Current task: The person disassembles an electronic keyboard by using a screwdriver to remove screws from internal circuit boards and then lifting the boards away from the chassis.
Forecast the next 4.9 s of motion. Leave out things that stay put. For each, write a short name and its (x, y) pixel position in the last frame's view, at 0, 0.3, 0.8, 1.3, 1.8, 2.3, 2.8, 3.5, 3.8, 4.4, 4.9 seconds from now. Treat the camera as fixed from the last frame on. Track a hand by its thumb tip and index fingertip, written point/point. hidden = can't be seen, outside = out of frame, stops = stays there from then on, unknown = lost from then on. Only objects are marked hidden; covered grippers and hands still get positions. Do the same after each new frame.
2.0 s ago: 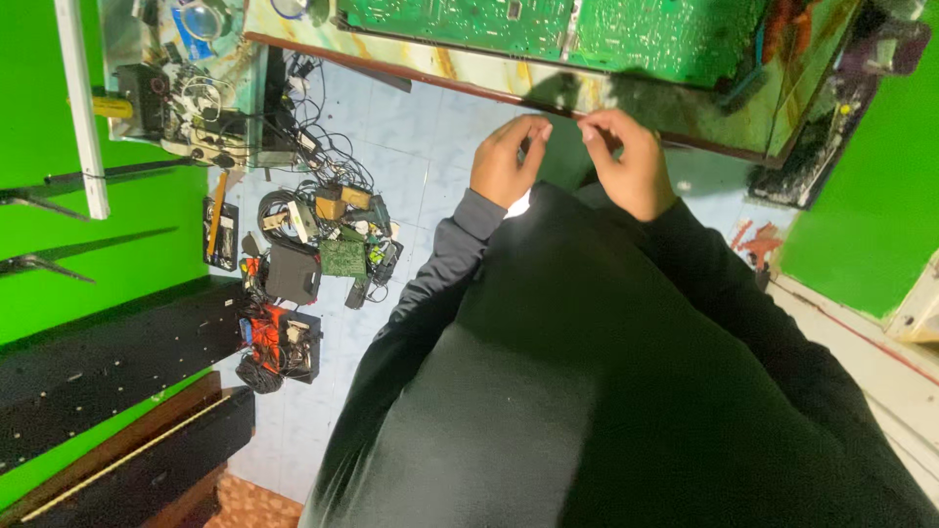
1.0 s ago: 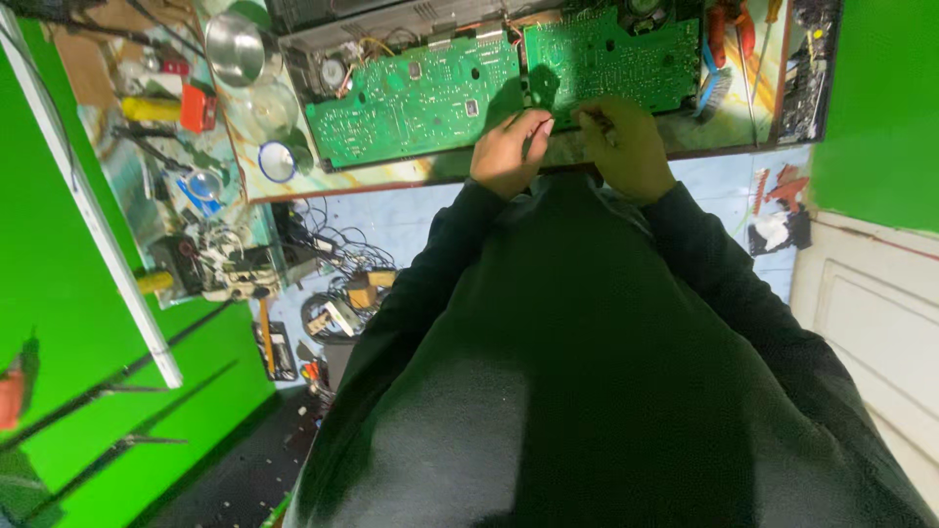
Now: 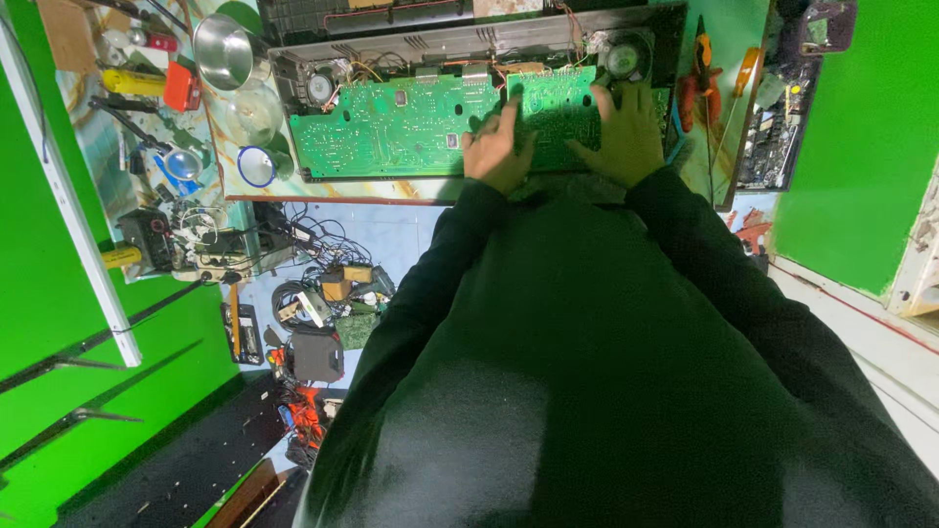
long circuit board (green and beige sides): (396, 128) (396, 128) (396, 128) (396, 128) (396, 128) (396, 128) (396, 128) (386, 124) (379, 115) (357, 88) (350, 71)
shorter circuit board (green and beige sides): (580, 117) (580, 117) (580, 117) (580, 117) (580, 117) (580, 117) (580, 117) (570, 118) (578, 105) (579, 82) (572, 70)
left hand: (532, 139)/(513, 96) (552, 160)/(540, 111) (552, 165)/(539, 108) (556, 177)/(545, 102) (552, 175)/(540, 112) (544, 173)/(533, 117) (488, 179)/(476, 116) (473, 164)/(475, 137) (461, 143)/(471, 119) (463, 83)/(456, 74) (445, 53)/(450, 35)
right hand: (571, 144)/(598, 86) (580, 103)/(601, 82) (587, 102)/(608, 100) (593, 97)/(607, 102) (568, 114)/(596, 90) (548, 173)/(562, 107) (543, 174)/(537, 138) (522, 164)/(504, 144) (528, 138)/(508, 121) (529, 101)/(517, 69) (517, 66)/(499, 43)

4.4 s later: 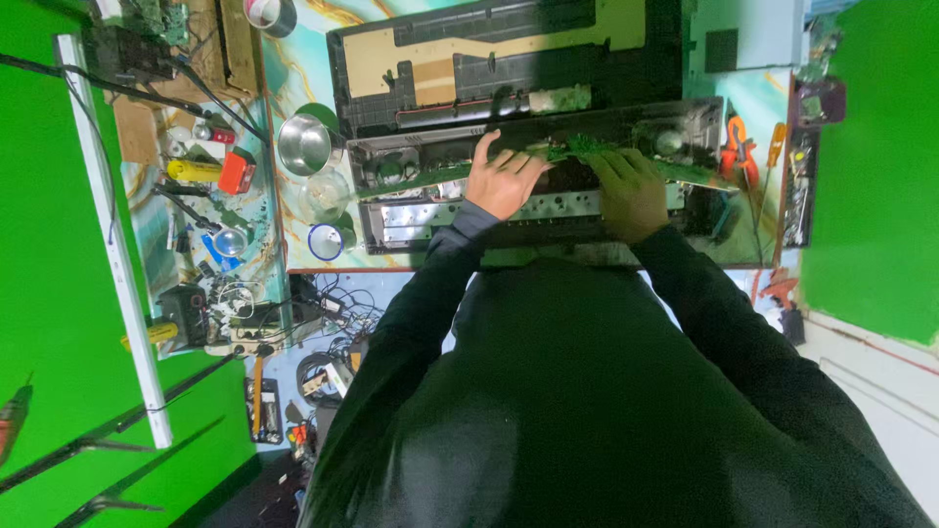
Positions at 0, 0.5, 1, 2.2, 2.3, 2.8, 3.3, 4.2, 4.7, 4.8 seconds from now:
long circuit board (green and beige sides): (448, 175) (442, 162) (429, 134) (431, 115) (431, 115) (430, 113) (436, 108) (445, 121) stops
shorter circuit board (green and beige sides): (646, 163) (642, 153) (641, 115) (637, 100) (637, 101) (634, 97) (630, 99) (629, 109) stops
left hand: (544, 167)/(538, 160) (527, 144)/(532, 129) (524, 102)/(534, 84) (507, 62)/(495, 65) (510, 58)/(496, 67) (508, 64)/(496, 68) (515, 76)/(515, 43) (563, 215)/(558, 214) (564, 256)/(561, 253) (569, 262)/(567, 252)
right hand: (603, 181)/(592, 154) (593, 152)/(579, 134) (590, 109)/(579, 92) (605, 71)/(617, 70) (604, 70)/(616, 71) (603, 65)/(615, 64) (596, 72)/(609, 47) (608, 219)/(610, 211) (604, 261)/(609, 263) (613, 265)/(619, 264)

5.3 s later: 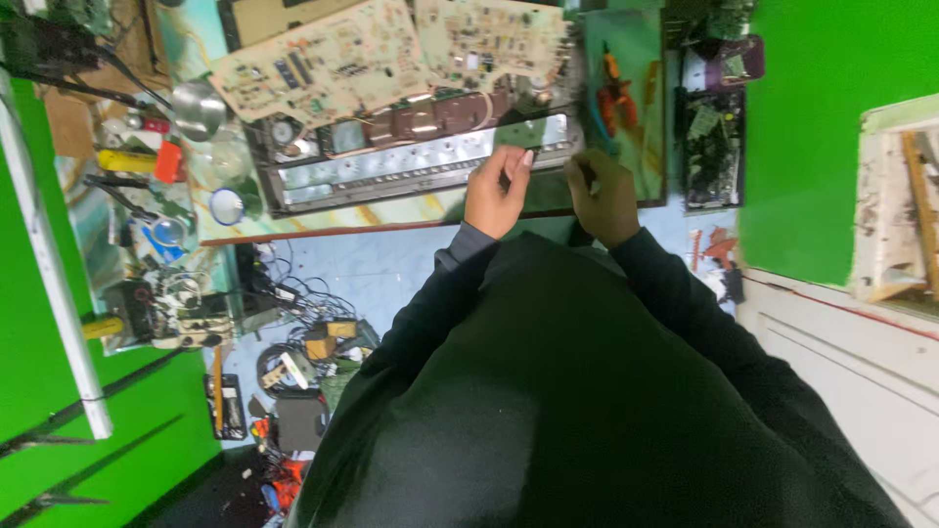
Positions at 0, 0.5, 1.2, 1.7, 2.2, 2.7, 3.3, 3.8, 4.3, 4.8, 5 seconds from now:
orange and black handled screwdriver: (615, 82) (615, 82) (615, 82) (635, 74) (691, 130) (699, 155) (684, 148) (620, 167) (630, 140) stops
left hand: (528, 158)/(522, 161) (631, 142)/(621, 152) (629, 143)/(634, 121) (642, 123)/(628, 117) (669, 151)/(679, 135) (674, 157)/(686, 131) (567, 139)/(570, 131) (528, 134)/(529, 103) (544, 108)/(538, 91) (547, 95)/(546, 93) (549, 96)/(548, 93)
right hand: (568, 163)/(572, 169) (658, 141)/(664, 142) (622, 163)/(631, 155) (632, 151)/(636, 144) (621, 170)/(610, 157) (613, 164)/(603, 143) (582, 134)/(588, 132) (548, 115)/(551, 109) (564, 95)/(562, 97) (572, 94)/(574, 94) (569, 94)/(572, 95)

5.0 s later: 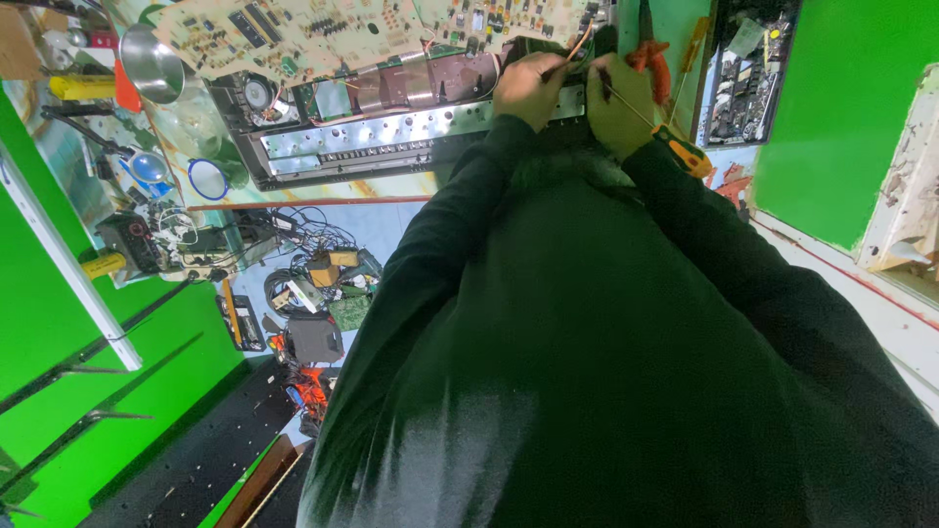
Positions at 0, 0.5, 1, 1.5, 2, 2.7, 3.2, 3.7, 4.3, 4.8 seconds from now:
orange and black handled screwdriver: (659, 132) (662, 139) (664, 142) (695, 132) (704, 131) (698, 78) (683, 64) (631, 54) (624, 133) (611, 131)
left hand: (567, 68)/(567, 61) (565, 67)/(564, 58) (562, 75)/(562, 67) (565, 85)/(564, 71) (580, 93)/(587, 57) (577, 89)/(583, 64) (579, 87)/(576, 79) (578, 101)/(579, 67) (529, 97)/(525, 75) (519, 99)/(521, 75)
right hand: (591, 71)/(595, 71) (581, 77)/(583, 75) (579, 90)/(580, 88) (607, 83)/(611, 77) (616, 80)/(620, 73) (603, 70)/(607, 68) (600, 66)/(602, 62) (591, 66)/(612, 71) (553, 94)/(556, 84) (536, 79)/(544, 74)

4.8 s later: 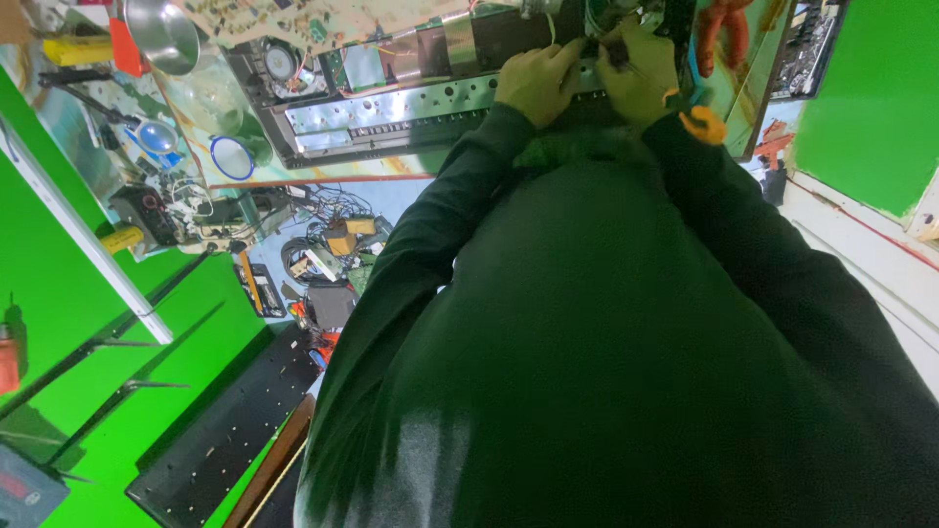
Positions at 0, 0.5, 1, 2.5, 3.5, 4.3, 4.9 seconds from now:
orange and black handled screwdriver: (679, 106) (638, 70) (616, 56) (614, 30) (648, 72) (612, 63) (612, 46)
left hand: (573, 67)/(577, 40) (578, 63)/(579, 43) (575, 34)/(574, 7) (622, 49)/(631, 35) (574, 64)/(575, 37) (614, 72)/(631, 34) (625, 53)/(636, 31)
right hand: (598, 46)/(608, 40) (594, 48)/(598, 45) (594, 49)/(602, 36) (585, 28)/(589, 8) (593, 45)/(597, 39) (575, 44)/(574, 30) (592, 46)/(588, 24)

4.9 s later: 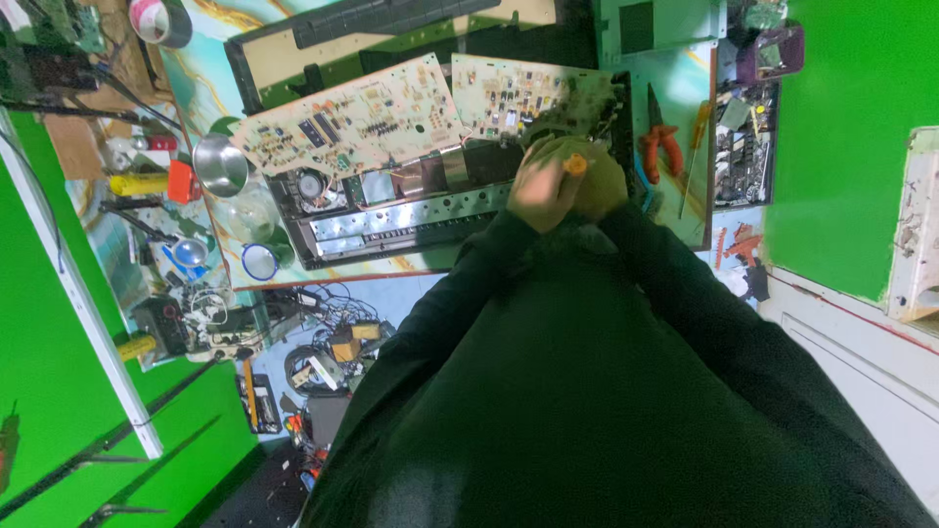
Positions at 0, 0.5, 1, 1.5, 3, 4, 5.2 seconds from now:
orange and black handled screwdriver: (574, 166) (550, 158) (546, 158) (550, 165) (570, 172) stops
left hand: (581, 168)/(587, 153) (555, 165)/(567, 149) (558, 170)/(558, 157) (555, 172)/(555, 160) (566, 177)/(563, 156) (571, 177)/(572, 156) (570, 182)/(566, 163)
right hand: (560, 168)/(555, 153) (564, 182)/(565, 151) (535, 165)/(533, 140) (557, 176)/(541, 155) (567, 183)/(563, 160) stops

